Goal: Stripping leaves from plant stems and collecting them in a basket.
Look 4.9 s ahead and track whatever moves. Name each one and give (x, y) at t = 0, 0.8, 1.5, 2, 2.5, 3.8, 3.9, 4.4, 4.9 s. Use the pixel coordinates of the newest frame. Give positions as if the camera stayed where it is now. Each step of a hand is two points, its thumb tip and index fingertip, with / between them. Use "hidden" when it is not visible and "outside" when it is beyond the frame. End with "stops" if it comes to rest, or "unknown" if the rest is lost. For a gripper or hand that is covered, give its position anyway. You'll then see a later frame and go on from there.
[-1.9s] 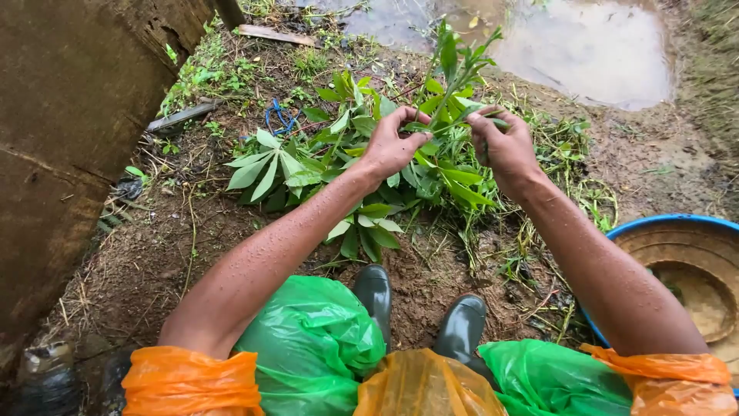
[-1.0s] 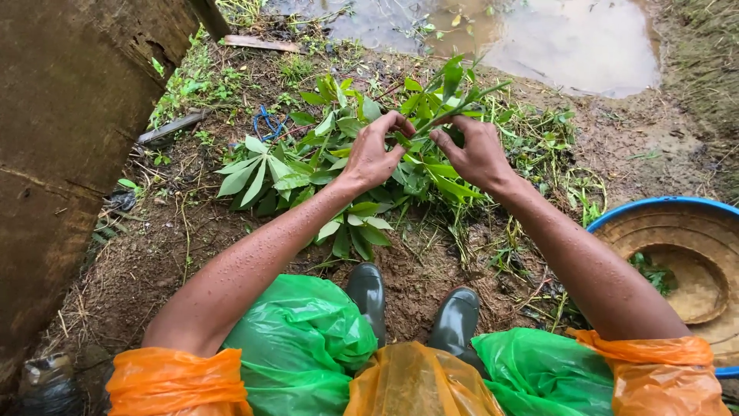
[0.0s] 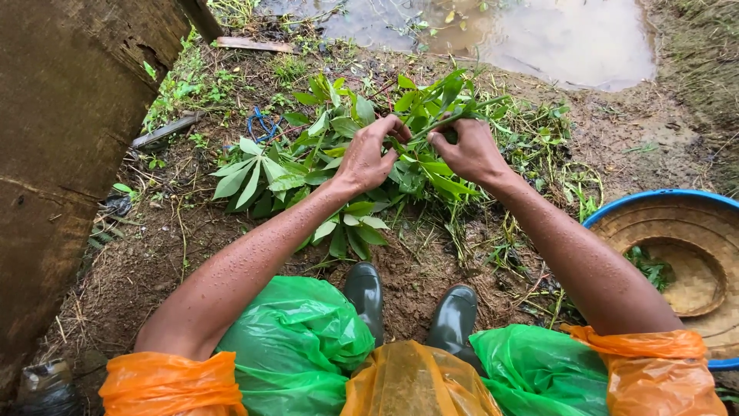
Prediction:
branched leafy green stem: (439, 121) (420, 89) (437, 115) (438, 121) (433, 118) (432, 121) (431, 123) (430, 126) (418, 115)
handful of plucked green leaves: hidden hidden hidden hidden hidden (444, 130) (447, 124) (448, 127) (458, 116)
left hand: (400, 147)/(409, 138) (383, 134)/(391, 119) (401, 151)/(406, 139) (397, 148)/(404, 140) (398, 146)/(401, 137) (402, 154)/(407, 146) (403, 152)/(407, 144) (404, 149)/(409, 142) (393, 133)/(395, 126)
right hand: (432, 136)/(431, 138) (449, 104)/(448, 114) (447, 103)/(453, 99) (450, 113)/(460, 100) (441, 120)/(440, 114) (436, 139)/(434, 137) (437, 132)/(433, 131) (449, 128)/(442, 130) (444, 115)/(432, 113)

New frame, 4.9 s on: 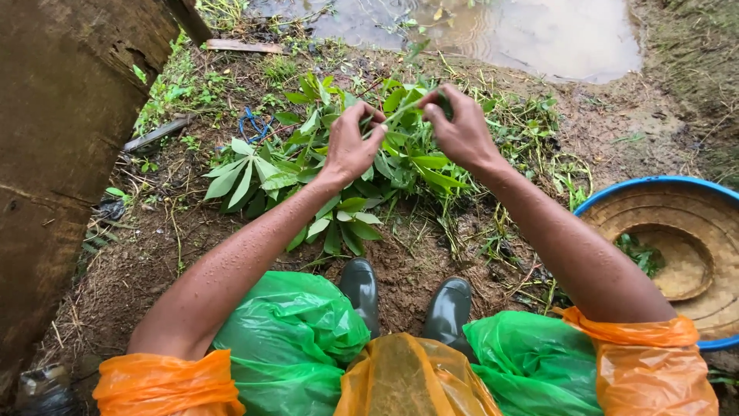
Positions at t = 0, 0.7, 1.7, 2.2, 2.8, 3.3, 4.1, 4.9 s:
branched leafy green stem: (405, 109) (409, 109) (417, 93) (418, 87) (423, 92) (415, 99) (377, 65) (396, 75)
handful of plucked green leaves: (443, 109) (426, 120) (419, 128) (420, 128) (416, 132) (419, 130) (437, 109) (426, 130)
left hand: (382, 128)/(383, 121) (388, 123)/(388, 113) (394, 118)/(395, 118) (391, 111)/(396, 113) (394, 113)/(400, 118) (409, 126)/(404, 123) (377, 113)/(379, 108) (378, 122)/(383, 118)
right hand: (430, 108)/(418, 106) (405, 128)/(405, 123) (394, 130)/(393, 127) (389, 133)/(391, 126) (380, 141)/(383, 131) (393, 126)/(390, 132) (430, 115)/(419, 110) (415, 116)/(414, 122)

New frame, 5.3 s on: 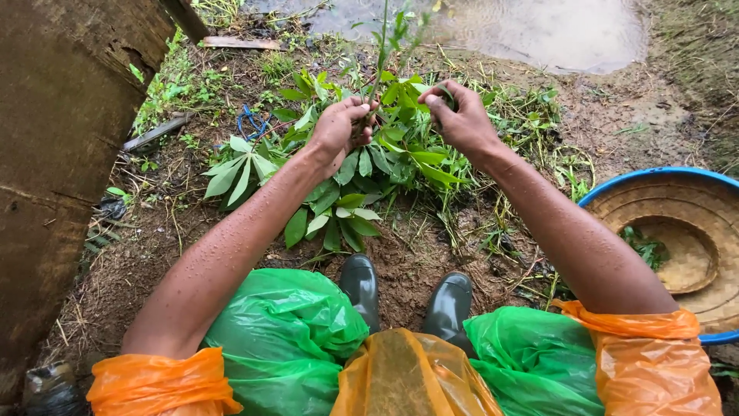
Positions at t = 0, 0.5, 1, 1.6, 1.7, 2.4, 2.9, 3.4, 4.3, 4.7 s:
branched leafy green stem: (381, 64) (417, 73) outside outside outside outside outside outside (333, 10) hidden
handful of plucked green leaves: (446, 99) (420, 103) (426, 30) outside outside outside outside outside (443, 63) (443, 85)
left hand: (363, 107)/(373, 105) (384, 120)/(387, 123) (400, 34)/(408, 58) outside outside outside outside outside (338, 86)/(352, 95) (374, 102)/(380, 95)
right hand: (430, 101)/(423, 98) (397, 108)/(392, 99) (401, 38)/(405, 45) outside outside outside outside outside (445, 37)/(441, 52) (420, 79)/(418, 86)

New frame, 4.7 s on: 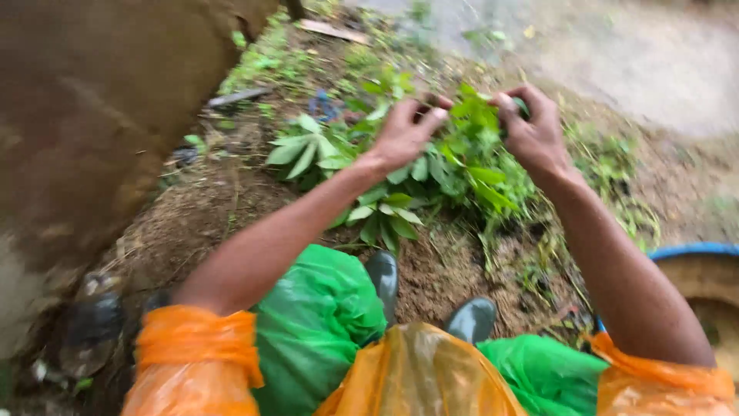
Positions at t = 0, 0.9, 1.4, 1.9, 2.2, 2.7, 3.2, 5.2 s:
forked leafy green stem: hidden (443, 97) (459, 100) (464, 123) (463, 123) (466, 124) (459, 124) (507, 183)
handful of plucked green leaves: (517, 110) (501, 111) (549, 110) (480, 115) (476, 122) (535, 104) (493, 110) (685, 330)
left hand: (445, 112)/(452, 106) (441, 137)/(445, 130) (440, 152)/(437, 148) (438, 163)/(434, 145) (436, 166)/(430, 159) (431, 163)/(425, 155) (398, 151)/(411, 143) (475, 207)/(467, 199)
right hand: (496, 100)/(492, 106) (488, 91)/(509, 78) (552, 99)/(548, 106) (461, 100)/(477, 105) (473, 106)/(474, 111) (524, 92)/(523, 91) (491, 107)/(501, 101) unknown

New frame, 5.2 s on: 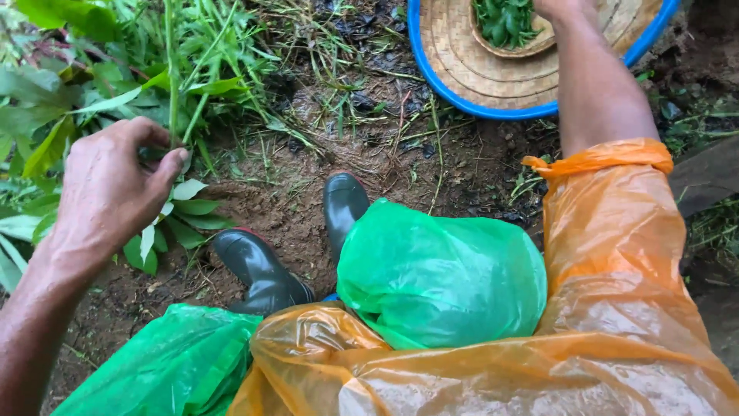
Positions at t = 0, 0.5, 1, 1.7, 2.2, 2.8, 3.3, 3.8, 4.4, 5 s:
forked leafy green stem: (179, 81) (136, 118) (18, 171) outside outside outside hidden hidden hidden hidden
left hand: (186, 153)/(171, 150) (169, 181)/(168, 173) (95, 202)/(83, 204) (14, 197)/(24, 190) outside outside outside outside (44, 121)/(35, 106) (10, 52)/(5, 44)

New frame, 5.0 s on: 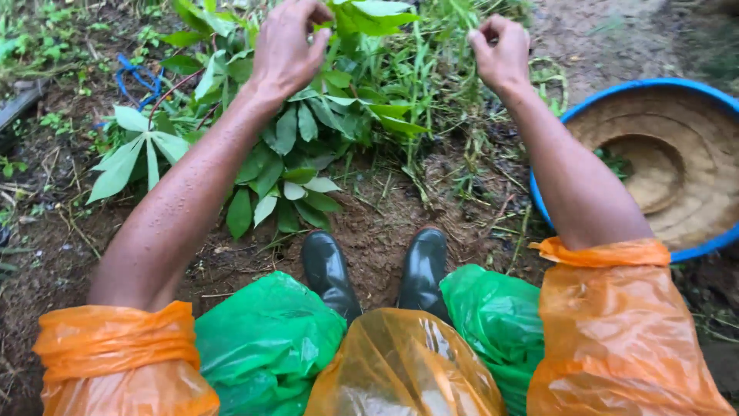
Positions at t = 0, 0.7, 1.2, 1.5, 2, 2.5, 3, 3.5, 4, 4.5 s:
long leafy green stem: (462, 21) (433, 1) (365, 15) (312, 5) outside outside (287, 1) (319, 39) (348, 61) (352, 75)
right hand: (471, 31)/(475, 41) (445, 37)/(443, 40) (421, 60)/(410, 69) (402, 80)/(386, 74) (400, 53)/(393, 56) (413, 41)/(408, 51) (440, 43)/(423, 32) outside/(426, 0) (356, 70)/(368, 62) (368, 54)/(382, 57)

